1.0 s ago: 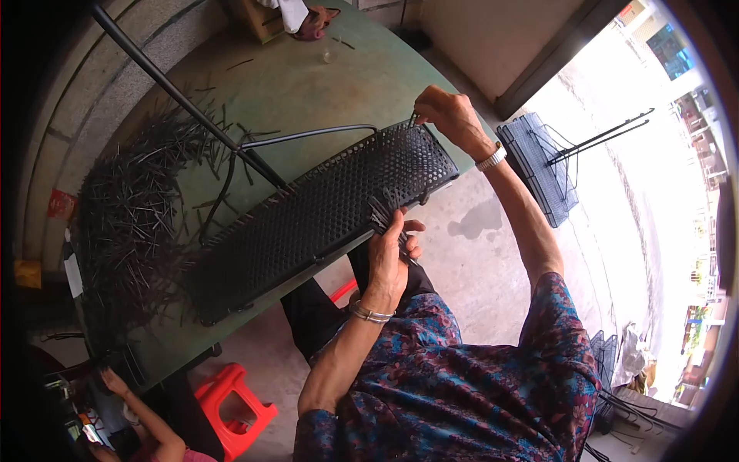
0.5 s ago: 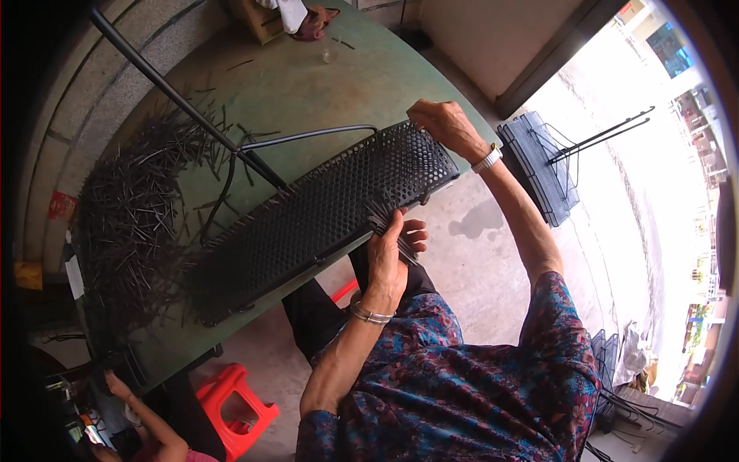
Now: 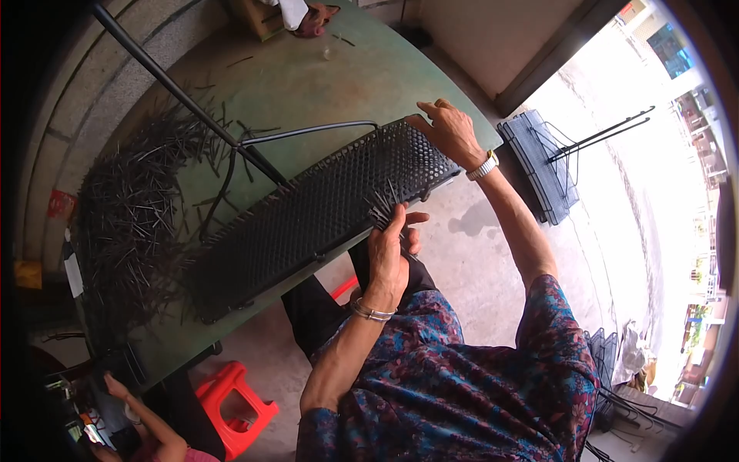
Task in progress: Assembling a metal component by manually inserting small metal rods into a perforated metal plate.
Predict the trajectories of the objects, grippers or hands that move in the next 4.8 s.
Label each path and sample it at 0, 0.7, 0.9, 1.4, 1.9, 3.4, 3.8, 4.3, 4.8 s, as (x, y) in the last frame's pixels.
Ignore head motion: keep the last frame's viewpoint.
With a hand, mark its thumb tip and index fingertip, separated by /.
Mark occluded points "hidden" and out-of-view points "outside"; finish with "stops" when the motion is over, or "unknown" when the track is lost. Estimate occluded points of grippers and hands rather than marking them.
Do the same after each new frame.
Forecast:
thin black rod: hidden hidden (415, 187) (427, 116) (424, 119) hidden hidden hidden hidden
thin black rod: hidden hidden hidden hidden hidden (427, 139) (425, 116) stops
right hand: (414, 113)/(418, 109) (414, 180)/(411, 185) (426, 161)/(420, 165) (436, 105)/(438, 104) (430, 114)/(432, 112) (446, 124)/(446, 123) (439, 107)/(440, 107) (432, 109)/(433, 108) (426, 115)/(425, 111)

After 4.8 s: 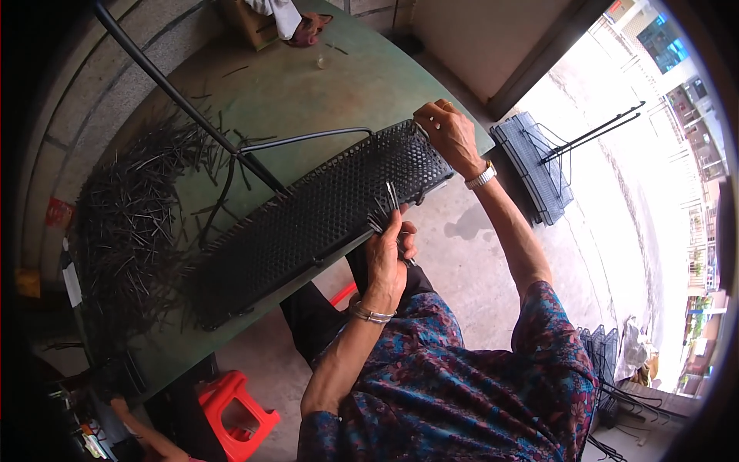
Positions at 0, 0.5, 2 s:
right hand: (420, 120)/(418, 116) (421, 122)/(426, 117) (439, 143)/(438, 147)

